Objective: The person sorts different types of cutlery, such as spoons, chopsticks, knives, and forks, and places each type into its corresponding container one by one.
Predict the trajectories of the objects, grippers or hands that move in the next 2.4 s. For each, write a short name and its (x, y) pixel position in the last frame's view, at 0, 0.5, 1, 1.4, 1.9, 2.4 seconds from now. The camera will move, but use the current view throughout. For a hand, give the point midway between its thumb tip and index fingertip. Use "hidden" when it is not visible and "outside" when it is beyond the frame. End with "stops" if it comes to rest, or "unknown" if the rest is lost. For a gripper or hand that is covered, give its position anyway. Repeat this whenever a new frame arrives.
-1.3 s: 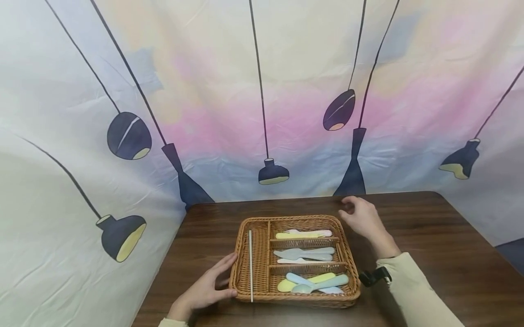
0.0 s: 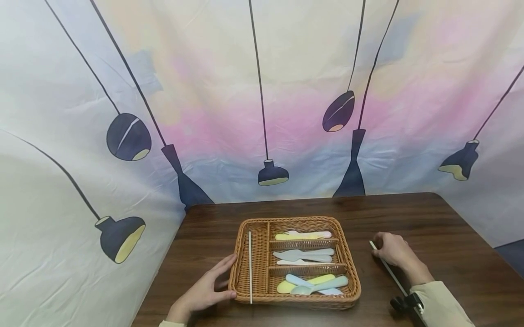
pale green chopstick: (399, 284) (399, 283) (383, 261) (351, 243) (309, 239) (276, 248)
right hand: (369, 248) (371, 246) (360, 220) (331, 202) (291, 199) (261, 208)

